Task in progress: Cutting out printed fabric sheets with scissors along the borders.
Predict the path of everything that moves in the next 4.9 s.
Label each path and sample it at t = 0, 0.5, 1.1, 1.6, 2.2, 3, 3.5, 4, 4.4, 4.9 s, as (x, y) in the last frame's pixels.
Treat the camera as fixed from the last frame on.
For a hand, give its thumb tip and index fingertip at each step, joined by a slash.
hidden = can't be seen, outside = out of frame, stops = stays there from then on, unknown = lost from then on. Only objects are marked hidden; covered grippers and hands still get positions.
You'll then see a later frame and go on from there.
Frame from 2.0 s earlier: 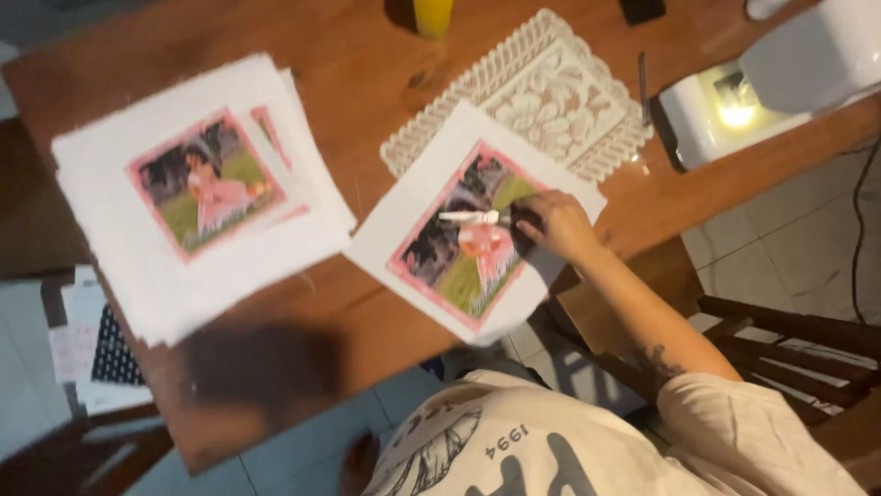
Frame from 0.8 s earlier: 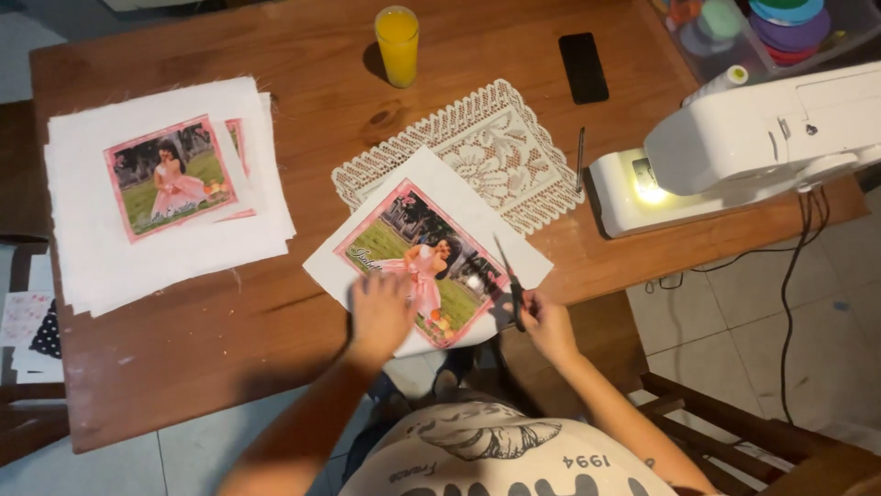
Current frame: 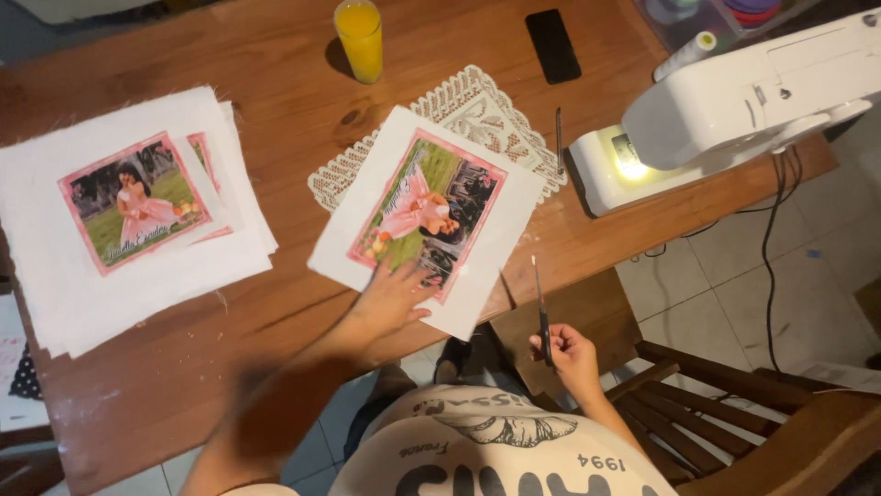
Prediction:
black-handled scissors: (542, 313) (496, 349) (478, 365) (464, 357) (456, 361) (455, 362) (451, 359) (447, 354) (438, 352) (427, 345)
left hand: (430, 316)/(438, 289) (408, 344)/(407, 334) (395, 340)/(389, 331) (401, 333)/(391, 341) (423, 339)/(419, 355) (425, 343)/(420, 354) (429, 345)/(423, 350) (430, 345)/(425, 347) (432, 349)/(425, 348) (429, 353)/(429, 352)
right hand: (530, 340)/(539, 338) (507, 388)/(519, 388) (490, 387)/(500, 396) (470, 382)/(484, 387) (461, 387)/(478, 388) (460, 388)/(479, 390) (457, 383)/(472, 389) (454, 378)/(468, 385) (440, 379)/(459, 383) (434, 365)/(449, 374)

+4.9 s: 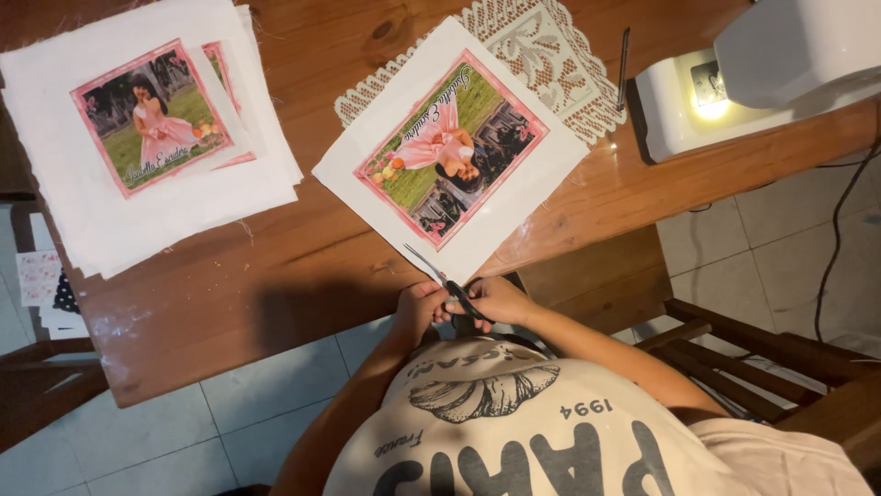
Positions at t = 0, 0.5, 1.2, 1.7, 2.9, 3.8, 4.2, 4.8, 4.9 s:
black-handled scissors: (449, 284) (438, 276) (421, 262) (407, 257) (382, 240) (357, 224) (352, 216) (342, 210) (340, 214)
thin white fabric strip: hidden hidden hidden hidden hidden (422, 273) (415, 264) (408, 257) (401, 262)
left hand: (448, 293)/(448, 292) (449, 294)/(453, 297) (451, 295)/(445, 315) (448, 303)/(446, 306) (458, 302)/(458, 303) (459, 303)/(460, 302) (460, 306)/(459, 307) (465, 313)/(460, 314) (457, 322)/(452, 320)
right hand: (454, 305)/(469, 315) (447, 296)/(459, 306) (427, 281)/(440, 289) (414, 274)/(427, 284) (389, 255)/(404, 268) (361, 239)/(374, 252) (351, 232)/(366, 242) (347, 229)/(364, 233) (344, 234)/(364, 242)

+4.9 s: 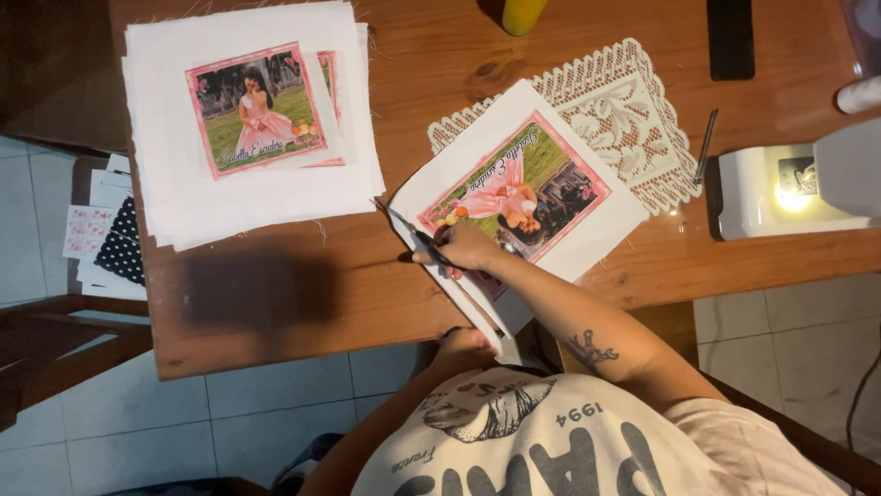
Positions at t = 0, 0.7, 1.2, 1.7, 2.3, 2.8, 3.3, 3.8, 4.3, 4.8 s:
black-handled scissors: (420, 236) (523, 220) (522, 242) (567, 290) (508, 328) (492, 329) (492, 330) (496, 332) (498, 328) (496, 323)
thin white fabric strip: (452, 288) (318, 459) hidden hidden hidden hidden hidden hidden hidden hidden
left hand: (499, 357)/(491, 355) (325, 450)/(319, 451) (432, 308)/(426, 291) (453, 300)/(443, 290) (472, 279)/(458, 283) (470, 292)/(459, 305) (474, 293)/(465, 306) (473, 294)/(465, 306) (478, 298)/(467, 312) (478, 308)/(469, 319)
right hand: (421, 256)/(435, 266) (537, 249)/(555, 222) (551, 264)/(558, 235) (560, 319)/(572, 312) (502, 350)/(511, 363) (481, 351)/(492, 365) (482, 354)/(496, 369) (484, 359)/(501, 375) (484, 354)/(504, 370) (482, 347)/(506, 365)

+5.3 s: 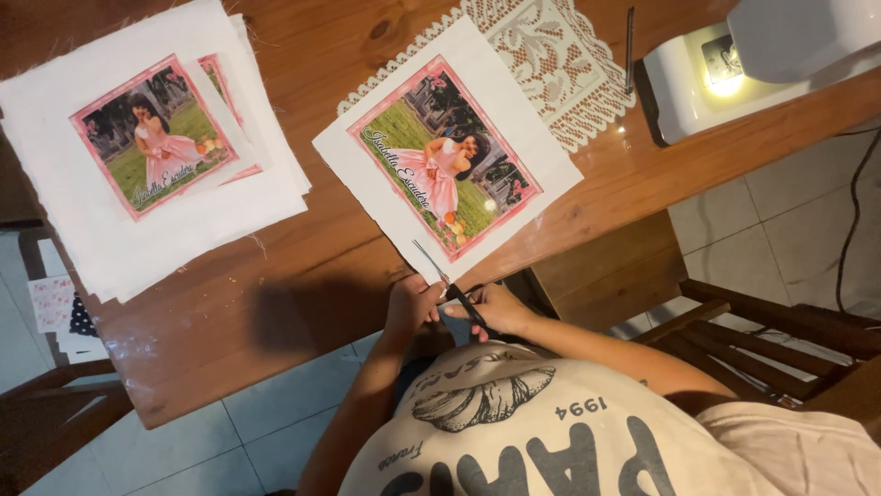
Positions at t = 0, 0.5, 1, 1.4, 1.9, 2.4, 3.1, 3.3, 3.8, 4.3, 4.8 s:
black-handled scissors: (452, 287) (446, 279) (443, 275) (437, 268) (429, 257) (422, 247) (408, 231) (405, 230) (396, 220) (384, 208) (376, 201)
left hand: (445, 286)/(442, 290) (449, 290)/(449, 294) (447, 296)/(449, 305) (447, 297)/(448, 308) (450, 294)/(453, 303) (454, 291)/(454, 300) (451, 297)/(452, 297) stops
right hand: (443, 315)/(472, 323) (440, 307)/(465, 316) (445, 303)/(458, 308) (442, 295)/(450, 304) (435, 285)/(441, 288) (429, 273)/(439, 281) (399, 257)/(421, 266) (397, 256)/(421, 264) (387, 246)/(412, 253) (375, 231)/(403, 242) (362, 223)/(393, 234)

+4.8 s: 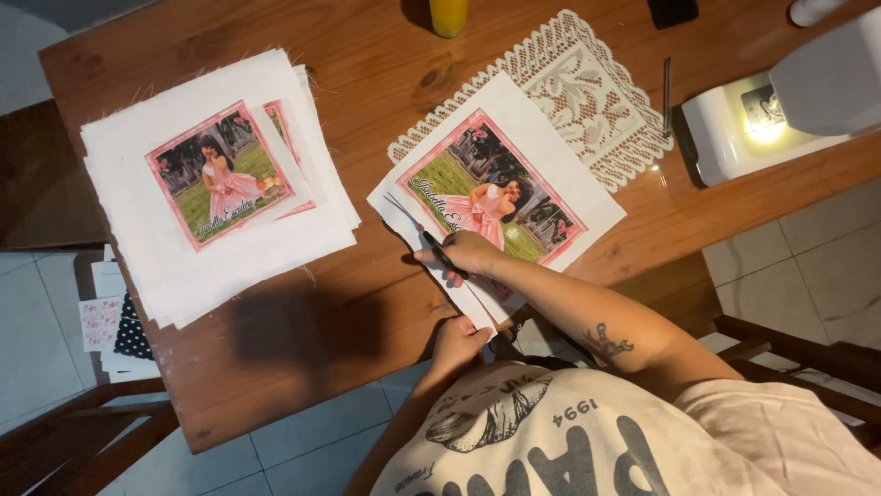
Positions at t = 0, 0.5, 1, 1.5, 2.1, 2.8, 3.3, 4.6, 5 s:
black-handled scissors: (427, 237) (421, 230) (414, 226) (406, 218) (395, 216) (518, 204) (528, 264) (569, 315) (564, 330)
white fabric sheet with pink-framed photo: (491, 204) (490, 205) (488, 206) (489, 205) (485, 207) (491, 205) (503, 214) (515, 189) (505, 193)
left hand: (491, 330)/(488, 325) (490, 331)/(488, 327) (489, 334)/(487, 329) (492, 338)/(489, 336) (499, 348)/(488, 349) (417, 371)/(411, 363) (434, 271)/(408, 242) (487, 300)/(472, 295) (488, 293)/(479, 309)
right hand: (413, 258)/(441, 268) (410, 251)/(437, 260) (403, 247)/(430, 255) (392, 237)/(420, 246) (400, 237)/(409, 244) (556, 226)/(567, 193) (541, 289)/(547, 259) (580, 352)/(596, 354) (573, 355)/(583, 366)

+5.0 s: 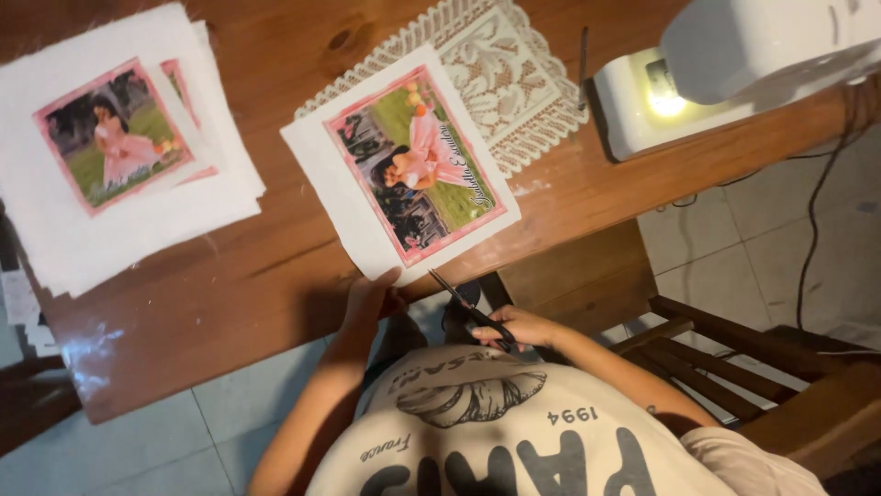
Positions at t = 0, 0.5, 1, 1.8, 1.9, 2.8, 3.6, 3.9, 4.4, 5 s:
black-handled scissors: (468, 307) (474, 320) (442, 313) (435, 311) (435, 311) (432, 314) (427, 307) (425, 303) (420, 297) (413, 290)
left hand: (400, 270)/(393, 286) (395, 276)/(386, 283) (404, 280)/(403, 284) (399, 280)/(402, 291) (402, 278)/(405, 290) (412, 283)/(408, 290) (416, 286)/(410, 294) (417, 285)/(409, 295) (416, 289)/(409, 297) (412, 294)/(404, 299)
right hand: (473, 332)/(486, 343) (474, 345)/(492, 349) (441, 341)/(455, 348) (428, 337)/(445, 347) (427, 338)/(445, 347) (426, 340)/(444, 350) (419, 336)/(438, 346) (419, 332)/(437, 342) (425, 321)/(429, 334) (427, 307)/(423, 323)

